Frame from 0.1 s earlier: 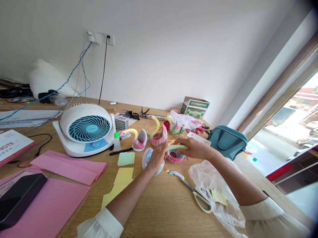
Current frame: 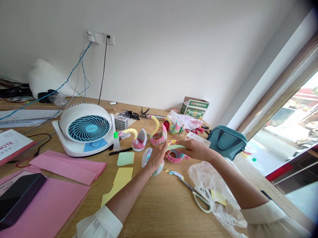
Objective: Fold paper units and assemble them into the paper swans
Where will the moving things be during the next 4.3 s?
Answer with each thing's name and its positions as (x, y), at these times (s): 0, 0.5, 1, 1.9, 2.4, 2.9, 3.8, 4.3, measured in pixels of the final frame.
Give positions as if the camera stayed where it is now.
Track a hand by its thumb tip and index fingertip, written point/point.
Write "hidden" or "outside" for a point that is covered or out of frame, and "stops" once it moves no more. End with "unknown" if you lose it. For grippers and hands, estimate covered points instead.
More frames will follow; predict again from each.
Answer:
pale blue paper swan with green neck: (151, 159) (151, 159) (152, 160) (154, 163) (155, 164) (155, 161) (154, 163) (156, 164)
left hand: (169, 142)/(169, 154) (172, 141)/(166, 151) (172, 138)/(168, 151) (173, 135)/(170, 147) (177, 138)/(169, 149) (153, 141)/(154, 141) (156, 145)/(155, 138) (170, 136)/(166, 147)
right hand: (178, 150)/(174, 148) (176, 149)/(175, 150) (180, 148)/(177, 147) (178, 146)/(178, 147) (178, 147)/(177, 146) (193, 148)/(188, 147) (178, 152)/(176, 149) (168, 137)/(168, 142)

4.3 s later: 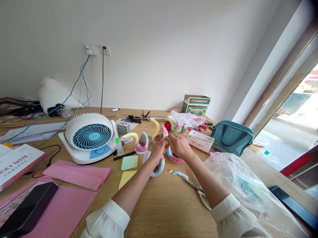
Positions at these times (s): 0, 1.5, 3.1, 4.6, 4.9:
pale blue paper swan with green neck: (157, 165) (159, 163) (149, 155) (145, 157) (145, 156)
left hand: (168, 136)/(166, 148) (158, 140)/(162, 141) (159, 164)/(156, 163) (163, 151)/(165, 149) (163, 150)/(164, 148)
right hand: (167, 138)/(168, 142) (183, 137)/(180, 134) (157, 155)/(158, 155) (164, 152)/(159, 150) (164, 151)/(158, 148)

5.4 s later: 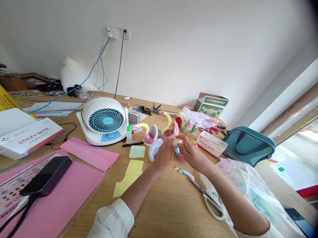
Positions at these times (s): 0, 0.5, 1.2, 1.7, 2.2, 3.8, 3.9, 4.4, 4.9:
pale blue paper swan with green neck: (156, 149) (156, 149) (159, 153) (160, 154) (162, 155) (158, 154) (158, 154) (156, 152) (154, 144)
left hand: (176, 147)/(178, 141) (176, 147)/(178, 139) (154, 145)/(158, 139) (156, 151)/(152, 143) (159, 147)/(160, 143) (173, 141)/(171, 145) (172, 142)/(172, 143) (172, 159)/(171, 145) (162, 151)/(163, 140)
right hand: (179, 144)/(175, 140) (179, 143)/(174, 137) (166, 162)/(168, 154) (169, 155)/(167, 152) (178, 149)/(176, 148) (164, 156)/(166, 148) (164, 156)/(167, 149) (185, 135)/(181, 128) (177, 135)/(178, 142)

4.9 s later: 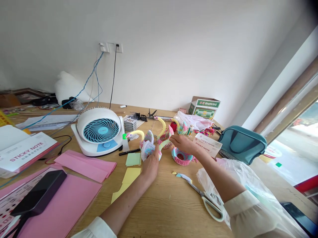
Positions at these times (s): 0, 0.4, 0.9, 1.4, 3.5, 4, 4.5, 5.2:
left hand: (158, 157)/(159, 145) (169, 137)/(170, 144) (170, 137)/(171, 144) (167, 135)/(171, 142) unknown
right hand: (170, 139)/(172, 146) (171, 137)/(174, 144) (171, 137)/(172, 142) (174, 131)/(170, 138) (199, 183)/(194, 186) (186, 151)/(185, 148) (185, 147)/(181, 146) (182, 148)/(179, 145)

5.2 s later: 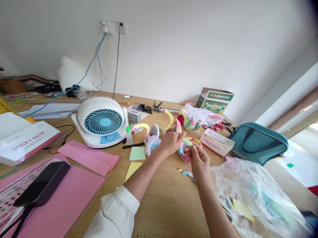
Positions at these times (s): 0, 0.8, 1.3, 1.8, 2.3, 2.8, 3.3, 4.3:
pale blue paper swan with green neck: (154, 145) (158, 147) (158, 149) (160, 149) (162, 153) (156, 149) stops
right hand: (193, 146)/(189, 143) (193, 142)/(189, 140) (193, 142)/(188, 139) (200, 142)/(193, 137) (201, 146)/(196, 142) (185, 138)/(182, 132) (181, 138)/(175, 136) (184, 140)/(180, 137)

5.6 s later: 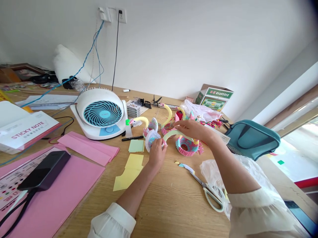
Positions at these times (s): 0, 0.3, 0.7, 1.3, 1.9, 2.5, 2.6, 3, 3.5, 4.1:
left hand: (165, 145)/(165, 144) (165, 145)/(165, 145) (164, 145)/(164, 144) (169, 137)/(171, 129) (167, 137)/(168, 129) (170, 132)/(173, 127) (169, 132)/(174, 127) (169, 132)/(172, 124) (157, 130)/(159, 122) (123, 151)/(126, 149)
right hand: (176, 127)/(172, 129) (174, 129)/(176, 136) (174, 129)/(178, 137) (173, 129)/(174, 136) unknown

